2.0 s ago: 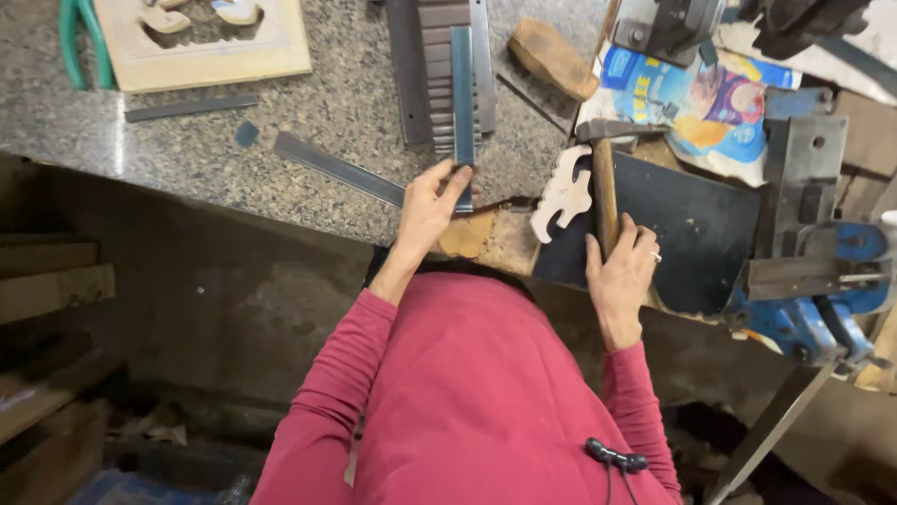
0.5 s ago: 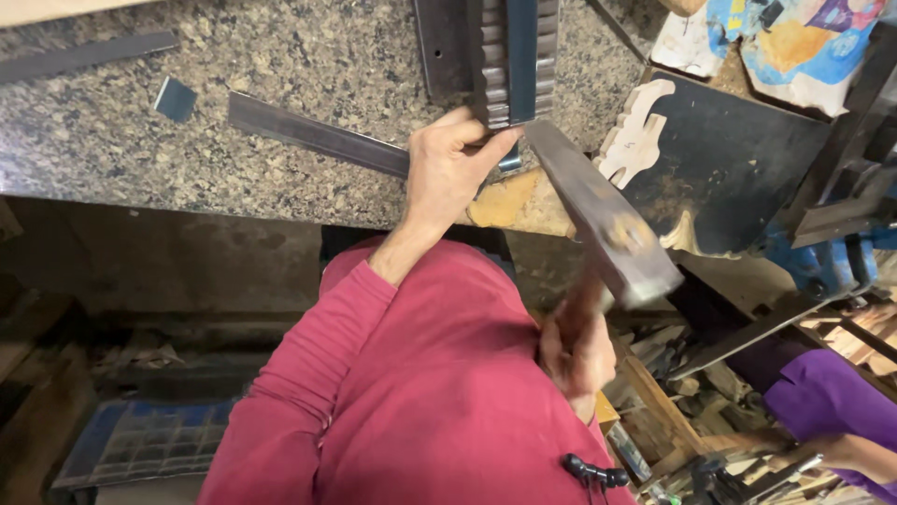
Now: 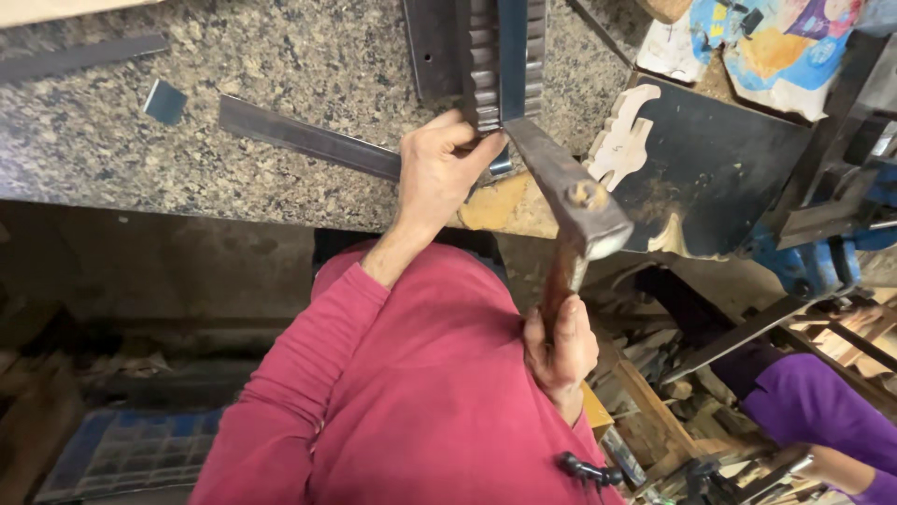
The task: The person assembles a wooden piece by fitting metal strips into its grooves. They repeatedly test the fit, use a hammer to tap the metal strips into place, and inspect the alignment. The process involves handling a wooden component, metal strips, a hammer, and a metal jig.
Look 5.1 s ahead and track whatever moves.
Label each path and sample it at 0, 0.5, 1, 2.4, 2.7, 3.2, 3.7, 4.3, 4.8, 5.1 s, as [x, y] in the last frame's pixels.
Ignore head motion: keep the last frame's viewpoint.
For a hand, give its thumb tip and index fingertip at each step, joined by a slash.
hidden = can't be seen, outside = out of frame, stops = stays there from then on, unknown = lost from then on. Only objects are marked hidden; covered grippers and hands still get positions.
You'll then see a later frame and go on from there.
wooden-handled hammer: [572, 245] [605, 260] [664, 310] [624, 268] [575, 235] [656, 309] [561, 228] [665, 291] [567, 222] [589, 231]
right hand: [540, 309]/[573, 300] [545, 311]/[580, 306] [546, 318]/[582, 311] [536, 315]/[570, 306] [528, 308]/[560, 297] [531, 322]/[566, 311] [536, 310]/[560, 301] [547, 311]/[563, 304] [532, 298]/[557, 281] [539, 314]/[578, 286]

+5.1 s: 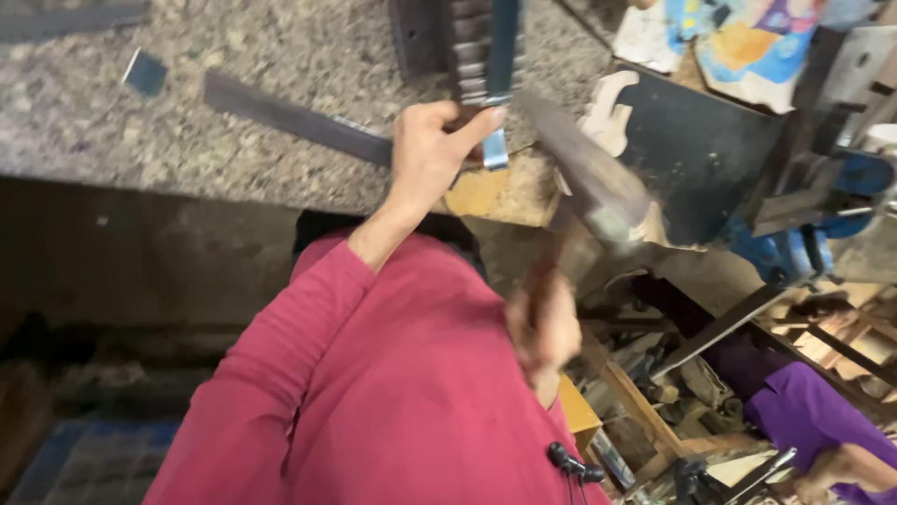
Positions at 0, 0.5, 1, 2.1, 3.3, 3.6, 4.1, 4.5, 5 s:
wooden-handled hammer: [575, 222] [584, 233] [567, 225] [667, 177] [820, 154] stops
bent blue steel strip: [502, 59] [502, 62] [505, 54] [490, 44] [700, 76] [699, 31] [790, 55] [840, 50] [844, 80]
notched pale wooden piece: [605, 122] [605, 122] [605, 122] [605, 122] [605, 122] [609, 132] [775, 113] [759, 132] [769, 184]
left hand: [495, 119]/[487, 134] [494, 119]/[487, 131] [491, 119]/[488, 132] [485, 128]/[483, 147] [618, 198]/[616, 116] [619, 178]/[617, 90] [675, 208]/[673, 112] [676, 215]/[691, 150] [676, 224]/[687, 148]
right hand: [529, 302]/[565, 276] [526, 290]/[560, 275] [508, 285]/[539, 264] [622, 241]/[672, 222] [584, 150]/[658, 130] [626, 149]/[651, 121] [769, 162]/[814, 123] [737, 190]/[806, 125] [754, 227]/[819, 165]

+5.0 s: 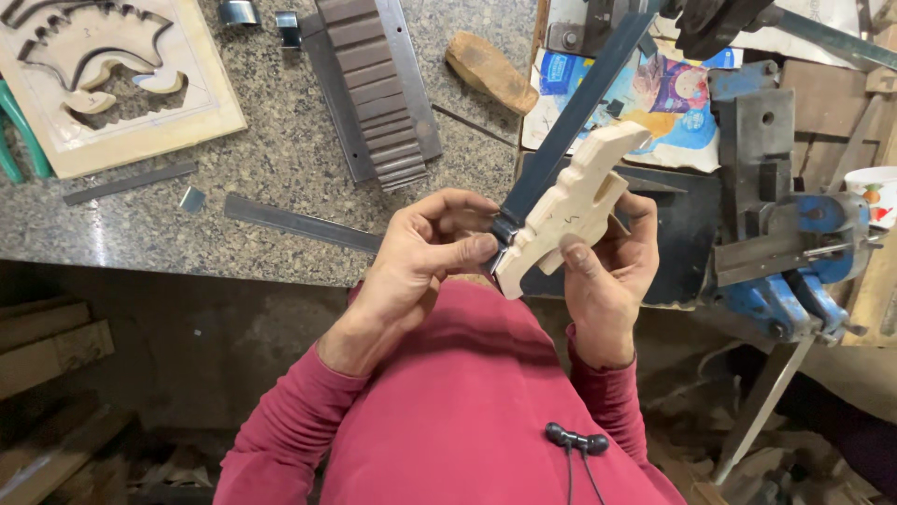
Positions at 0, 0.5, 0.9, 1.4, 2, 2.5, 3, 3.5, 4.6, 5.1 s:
bent blue steel strip: [558, 143] [564, 154] [559, 147] [553, 149] [561, 148] [565, 150] [554, 174] [561, 187] [547, 180] [542, 175]
notched pale wooden piece: [572, 210] [581, 220] [589, 209] [579, 206] [579, 220] [579, 224] [581, 232] [583, 243] [569, 233] [560, 229]
left hand: [489, 244]/[495, 199] [496, 253]/[505, 214] [494, 247]/[506, 213] [488, 245]/[500, 207] [483, 262]/[489, 223] [485, 255]/[492, 219] [483, 262]/[488, 226] [480, 273]/[488, 234] [483, 259]/[496, 229] [484, 258]/[503, 238]
right hand: [571, 241]/[612, 192] [580, 254]/[622, 202] [589, 245]/[624, 193] [578, 243]/[610, 192] [574, 255]/[610, 203] [569, 260]/[620, 217] [570, 270]/[611, 229] [569, 280]/[615, 237] [562, 270]/[600, 226] [559, 269]/[595, 224]

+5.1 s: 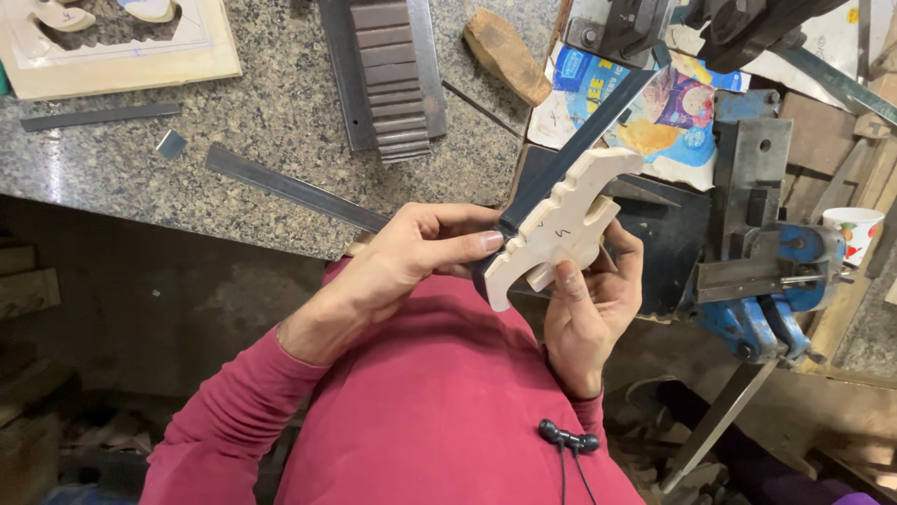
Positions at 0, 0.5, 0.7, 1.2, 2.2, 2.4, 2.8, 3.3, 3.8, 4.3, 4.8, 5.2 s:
wooden-handled hammer: [624, 196] [624, 196] [624, 196] [624, 196] [624, 196] [624, 196] [624, 196] [624, 196] [593, 249] [546, 328] [442, 333] [459, 339]
bent blue steel strip: [563, 161] [550, 161] [551, 154] [454, 140] [432, 194] [389, 191] [304, 210] [369, 242] [428, 246] [429, 234] [436, 223] [440, 224]
notched pale wooden piece: [563, 224] [555, 224] [554, 220] [604, 220] [539, 193] stops
ridged metal jig: [385, 67] [385, 67] [385, 67] [385, 67] [385, 67] [385, 67] [372, 72] [398, 143] [414, 206] stops
left hand: [493, 240]/[512, 224] [493, 243]/[513, 222] [491, 240]/[510, 223] [435, 193]/[445, 176] [437, 198]/[448, 199] [390, 191]/[405, 191] [311, 220]/[329, 211] [370, 262]/[379, 253] [430, 251]/[422, 254] [435, 250]/[426, 246] stops
right hand: [565, 262]/[605, 221] [555, 258]/[591, 219] [558, 253]/[590, 211] [601, 249]/[621, 220] [454, 221]/[448, 210] [449, 192]/[457, 161] [384, 136]/[403, 53] [418, 219]/[446, 157] [580, 247]/[620, 224] [550, 342]/[588, 309] [480, 354]/[506, 329] [487, 358]/[502, 337]

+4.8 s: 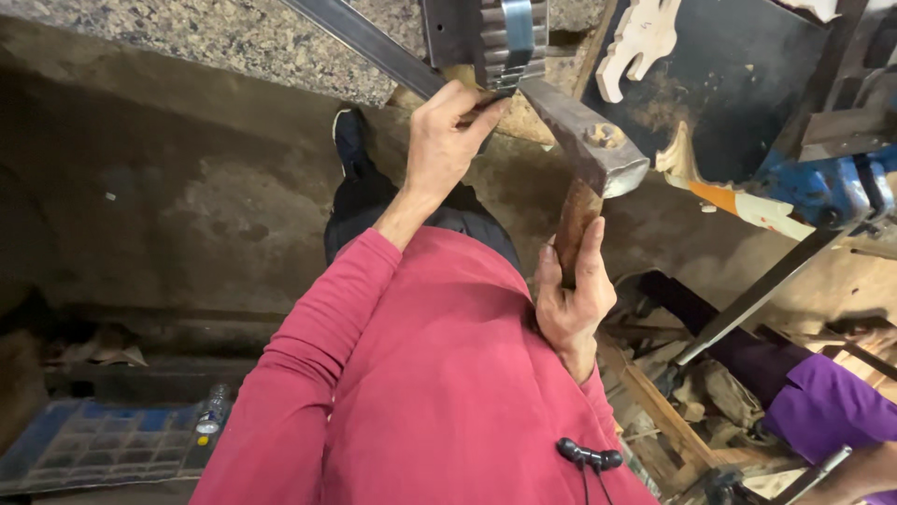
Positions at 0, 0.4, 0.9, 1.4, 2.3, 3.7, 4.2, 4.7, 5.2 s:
wooden-handled hammer: [586, 189] [610, 205] [591, 190] [582, 198] [669, 196] [775, 122] stops
bent blue steel strip: [513, 70] [519, 72] [516, 76] [532, 74] [512, 99] [591, 164] outside outside outside
notched pale wooden piece: [641, 38] [641, 38] [641, 38] [641, 38] [641, 38] [641, 38] [654, 69] outside outside
left hand: [505, 107]/[496, 99] [506, 108]/[498, 100] [511, 107]/[503, 95] [507, 114]/[500, 104] [509, 123]/[496, 112] [556, 198]/[569, 157] outside [663, 4]/outside [771, 84]/[793, 26]
right hand: [550, 249]/[599, 216] [560, 253]/[597, 224] [562, 252]/[614, 222] [549, 262]/[598, 233] [621, 246]/[678, 220] [706, 149]/[718, 120] [624, 73]/[685, 73] [832, 56]/outside outside

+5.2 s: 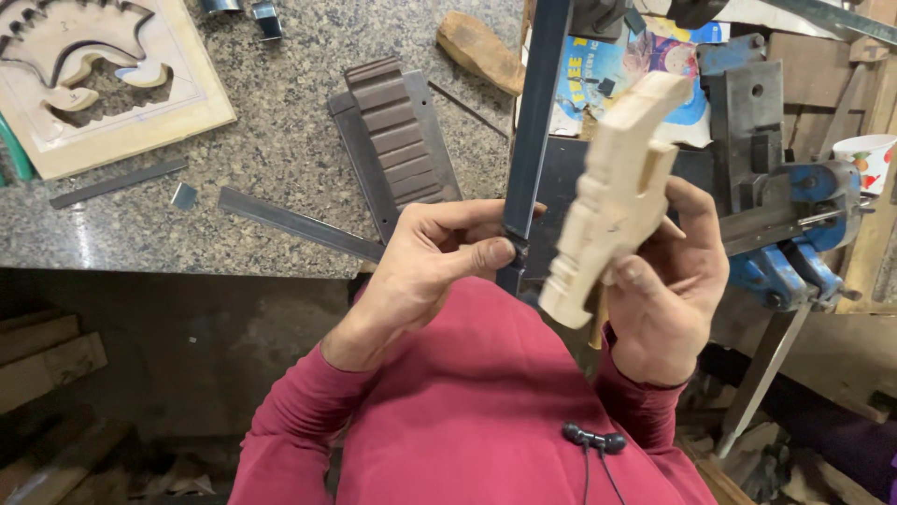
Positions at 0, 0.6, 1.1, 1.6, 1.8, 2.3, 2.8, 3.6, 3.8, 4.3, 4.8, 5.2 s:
wooden-handled hammer: [600, 320] [600, 320] [600, 320] [600, 320] [600, 320] [600, 320] [600, 320] [600, 320] [600, 320] [578, 234] [462, 205] [298, 186]
bent blue steel strip: [531, 140] [569, 142] [581, 147] [572, 153] [570, 154] [566, 153] [583, 167] [454, 156] [383, 151] [427, 154] [436, 161] [422, 169]
notched pale wooden piece: [614, 199] [615, 208] [612, 218] [608, 227] [606, 229] [604, 225] [616, 244] [577, 200] [577, 195] [534, 191] [534, 191] hidden
left hand: [509, 251]/[528, 208] [532, 256]/[542, 223] [535, 256]/[543, 223] [545, 260]/[545, 237] [542, 261]/[543, 238] [541, 262]/[545, 234] [544, 282]/[551, 246] [441, 210]/[458, 211] [371, 201]/[384, 192] [371, 184]/[371, 164] [387, 171]/[385, 166] [394, 174]/[390, 169]
right hand: [620, 256]/[658, 181] [616, 271]/[656, 209] [598, 272]/[649, 222] [594, 280]/[651, 230] [593, 280]/[649, 235] [594, 275]/[643, 227] [603, 299]/[662, 251] [596, 227]/[607, 195] [594, 213]/[612, 192] [599, 243]/[625, 222] [545, 252]/[574, 209] [480, 220]/[460, 182]

